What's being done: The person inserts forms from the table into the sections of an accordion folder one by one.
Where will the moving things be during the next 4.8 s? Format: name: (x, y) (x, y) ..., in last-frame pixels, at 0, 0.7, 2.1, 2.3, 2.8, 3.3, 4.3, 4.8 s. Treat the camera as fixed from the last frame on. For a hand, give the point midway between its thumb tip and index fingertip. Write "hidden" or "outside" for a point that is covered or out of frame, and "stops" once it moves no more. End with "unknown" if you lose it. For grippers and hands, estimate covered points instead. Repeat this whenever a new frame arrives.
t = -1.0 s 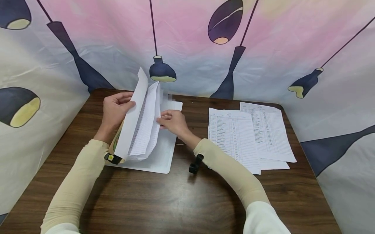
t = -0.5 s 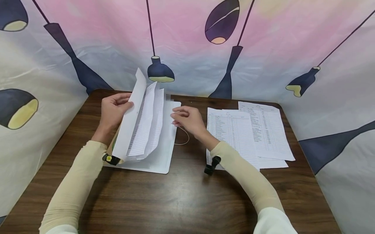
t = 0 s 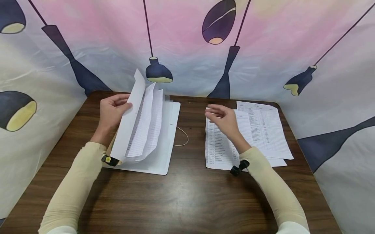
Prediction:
white printed form: (230, 139) (230, 139) (230, 139) (230, 139) (229, 138) (229, 135) (218, 126) (206, 124)
right hand: (202, 110) (238, 118) (245, 133) (245, 133) (245, 133) (246, 131) (237, 123) (223, 120)

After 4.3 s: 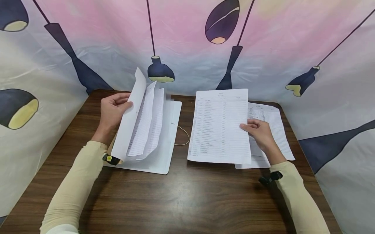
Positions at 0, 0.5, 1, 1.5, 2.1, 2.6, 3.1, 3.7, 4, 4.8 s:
white printed form: (220, 126) (208, 124) (197, 123) (189, 122) (182, 123) (175, 124) (170, 126) (162, 125) (157, 126) (150, 127)
right hand: (238, 124) (225, 120) (214, 119) (206, 117) (200, 119) (193, 121) (188, 122) (181, 119) (173, 119) (159, 122)

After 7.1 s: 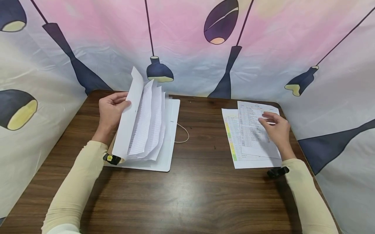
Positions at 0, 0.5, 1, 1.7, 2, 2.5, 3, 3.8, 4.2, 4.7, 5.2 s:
white printed form: (263, 129) (263, 129) (263, 129) (263, 128) (263, 129) (264, 130) (264, 130) (262, 125) (255, 119) (243, 116) (228, 116)
right hand: (258, 115) (274, 121) (277, 127) (276, 130) (277, 131) (279, 133) (281, 133) (279, 131) (273, 126) (260, 123) (245, 122)

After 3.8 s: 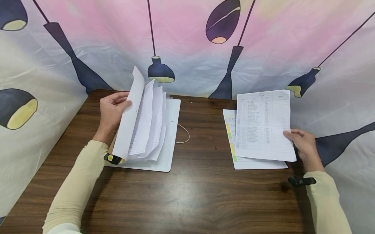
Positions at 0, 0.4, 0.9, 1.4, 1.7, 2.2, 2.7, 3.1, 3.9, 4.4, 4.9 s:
white printed form: (264, 126) (257, 120) (244, 117) (229, 117) (219, 117) (207, 123) (199, 126) (193, 126) (184, 126) stops
right hand: (280, 132) (274, 127) (262, 123) (246, 122) (236, 122) (224, 125) (216, 127) (211, 127) (200, 130) stops

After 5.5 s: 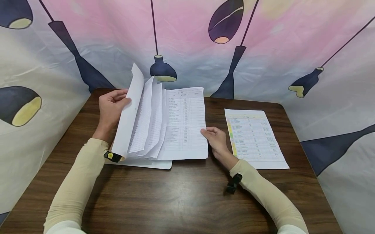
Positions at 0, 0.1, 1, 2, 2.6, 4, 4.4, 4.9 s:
white printed form: (180, 124) (178, 125) (170, 126) (162, 125) (159, 126) (157, 127) (158, 127) (160, 127)
right hand: (197, 130) (196, 131) (189, 132) (175, 129) (168, 129) (162, 129) (164, 130) (183, 122)

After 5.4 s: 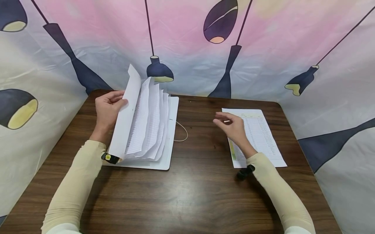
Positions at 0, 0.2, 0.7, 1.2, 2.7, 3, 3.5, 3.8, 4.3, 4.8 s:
form with yellow and green margin: (252, 136) (252, 136) (252, 136) (252, 136) (251, 137) (250, 137) (248, 134) (245, 131) (237, 124) (229, 116)
right hand: (210, 117) (226, 115) (257, 119) (262, 126) (267, 135) (266, 134) (264, 133) (262, 130) (254, 123) (245, 118)

